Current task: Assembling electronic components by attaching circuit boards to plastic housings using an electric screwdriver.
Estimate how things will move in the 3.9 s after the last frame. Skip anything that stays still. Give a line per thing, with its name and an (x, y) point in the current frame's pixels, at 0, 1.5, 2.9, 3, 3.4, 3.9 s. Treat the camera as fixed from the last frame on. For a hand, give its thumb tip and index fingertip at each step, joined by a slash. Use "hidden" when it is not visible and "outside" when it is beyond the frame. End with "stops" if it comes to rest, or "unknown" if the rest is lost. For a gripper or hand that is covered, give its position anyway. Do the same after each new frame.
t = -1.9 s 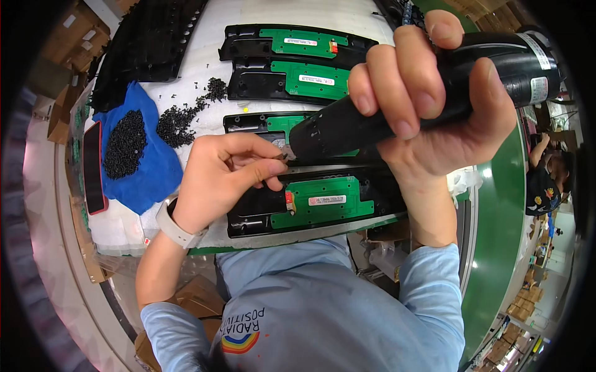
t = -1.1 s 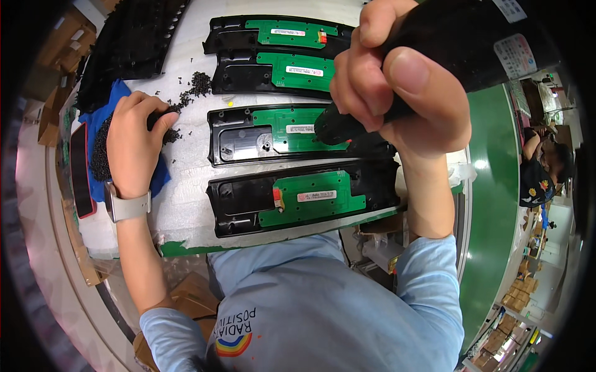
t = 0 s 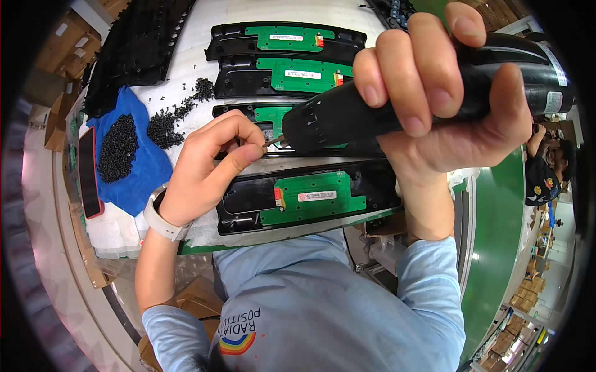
black electric screwdriver: (424, 95) (407, 78) (402, 79) (403, 80) (394, 80) (414, 94)
left hand: (256, 152)/(254, 149) (262, 153)/(258, 150) (249, 135)/(253, 136) (248, 136)/(253, 135) (245, 136)/(251, 134) (246, 130)/(256, 137)
right hand: (408, 19)/(373, 22) (448, 16)/(409, 7) (488, 46)/(427, 11) (493, 51)/(437, 13) (489, 55)/(426, 16) (496, 51)/(436, 1)

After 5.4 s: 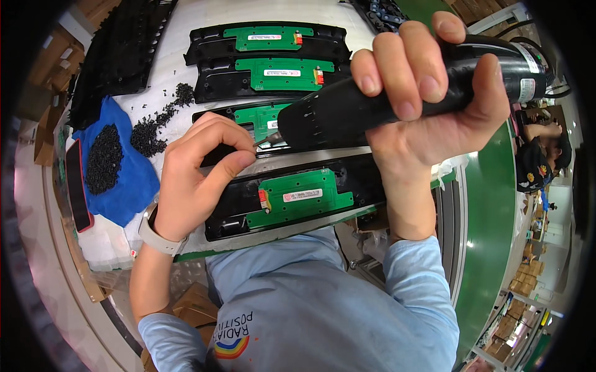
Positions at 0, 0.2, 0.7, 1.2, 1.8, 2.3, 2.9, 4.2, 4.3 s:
black electric screwdriver: (410, 93) (401, 92) (391, 93) (451, 59) (436, 51) (430, 53) (444, 52) (334, 195) (328, 194)
left hand: (247, 157)/(246, 152) (247, 160)/(242, 154) (250, 166)/(243, 156) (175, 119)/(160, 100) (157, 113)/(148, 118) (180, 123)/(177, 120) (217, 135)/(222, 126) (255, 185)/(260, 175) (256, 185)/(260, 175)
right hand: (508, 79)/(473, 29) (506, 83)/(464, 33) (486, 70)/(435, 28) (493, 48)/(486, 34) (419, 12)/(407, 18) (414, 10)/(405, 25) (399, 17)/(394, 12) (370, 243)/(287, 122) (356, 245)/(281, 125)

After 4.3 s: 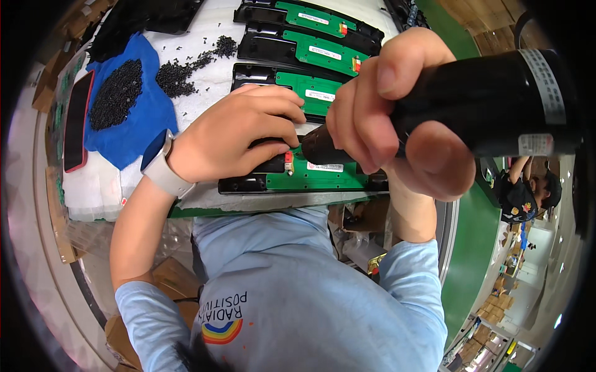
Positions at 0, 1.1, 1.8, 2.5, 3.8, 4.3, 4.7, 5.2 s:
black electric screwdriver: (438, 112) (462, 130) (477, 119) (470, 104) (477, 135) (466, 116) (473, 138) (445, 124)
left hand: (281, 146)/(288, 138) (180, 84)/(170, 71) (189, 51)/(194, 55) (278, 104)/(280, 95) (275, 102)/(285, 99) (276, 104)/(281, 97) (274, 111)/(285, 105) (282, 132)/(285, 118)
right hand: (458, 149)/(402, 60) (480, 201)/(477, 101) (508, 148)/(468, 73) (555, 152)/(537, 79) (487, 157)/(455, 87) (394, 117)/(390, 88) (519, 151)/(503, 96) (515, 128)/(498, 87)

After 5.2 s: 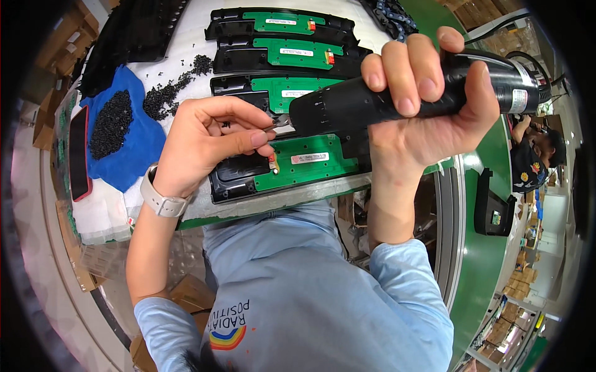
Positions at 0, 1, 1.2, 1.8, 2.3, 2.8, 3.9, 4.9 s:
black electric screwdriver: (414, 95) (449, 102) (449, 99) (448, 100) (415, 98) (410, 102) (394, 173) (424, 124)
left hand: (263, 136)/(265, 122) (218, 93)/(238, 82) (218, 90)/(239, 87) (236, 90)/(243, 96) (259, 117)/(252, 123) (261, 127)/(257, 131) (234, 91)/(250, 90) (254, 105)/(258, 105)
right hand: (493, 83)/(460, 41) (467, 95)/(425, 51) (462, 94)/(422, 48) (411, 105)/(398, 83) (530, 106)/(501, 51) (523, 111)/(497, 60) (359, 211)/(354, 100) (539, 150)/(497, 73)

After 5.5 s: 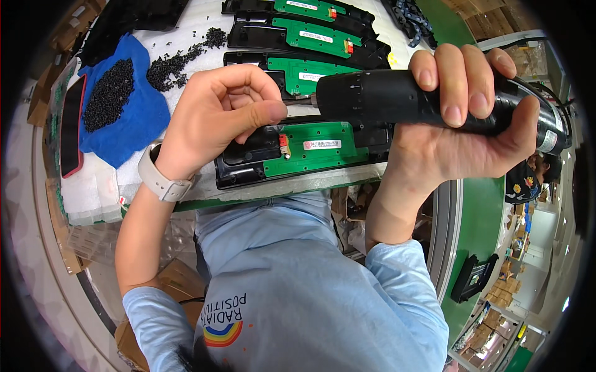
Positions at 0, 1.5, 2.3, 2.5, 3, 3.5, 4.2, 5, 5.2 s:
black electric screwdriver: (442, 100) (423, 240) (458, 114) (449, 105) (443, 109) (447, 121) (451, 139) (472, 162) (469, 159)
left hand: (277, 110)/(275, 104) (253, 79)/(270, 68) (258, 77)/(265, 85) (274, 90)/(272, 89) (277, 101)/(274, 107) (278, 97)/(280, 102) (263, 158)/(266, 130) (240, 175)/(237, 159) (237, 168)/(234, 154)
right hand: (543, 138)/(521, 82) (362, 300)/(385, 239) (550, 157)/(532, 84) (542, 132)/(526, 81) (540, 141)/(525, 89) unknown

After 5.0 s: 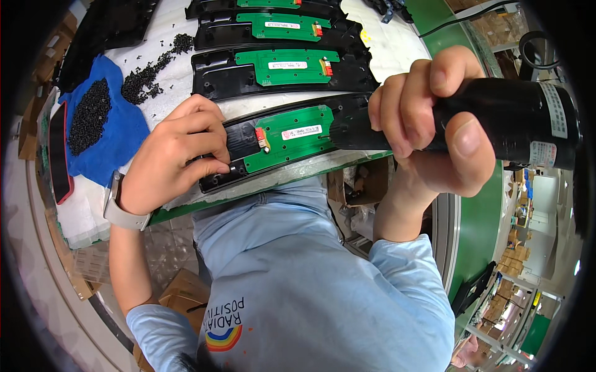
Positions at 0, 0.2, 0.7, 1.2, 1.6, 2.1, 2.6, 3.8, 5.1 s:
black electric screwdriver: (456, 121) (453, 118) (450, 111) (401, 91) (399, 97) (395, 104) (377, 140) (412, 159) (400, 26)
left hand: (223, 175)/(217, 158) (218, 167)/(213, 154) (211, 112)/(208, 108) (236, 136)/(235, 124) (237, 142)/(234, 132) (235, 142)/(230, 138) (256, 176)/(249, 122) (216, 132)/(205, 109) (189, 77)/(203, 92)
right hand: (468, 123)/(430, 54) (440, 127)/(422, 73) (547, 149)/(512, 56) (534, 114)/(482, 25) (532, 104)/(471, 23) (527, 136)/(487, 53) (511, 192)/(445, 63) (516, 199)/(456, 89) (515, 58)/outside

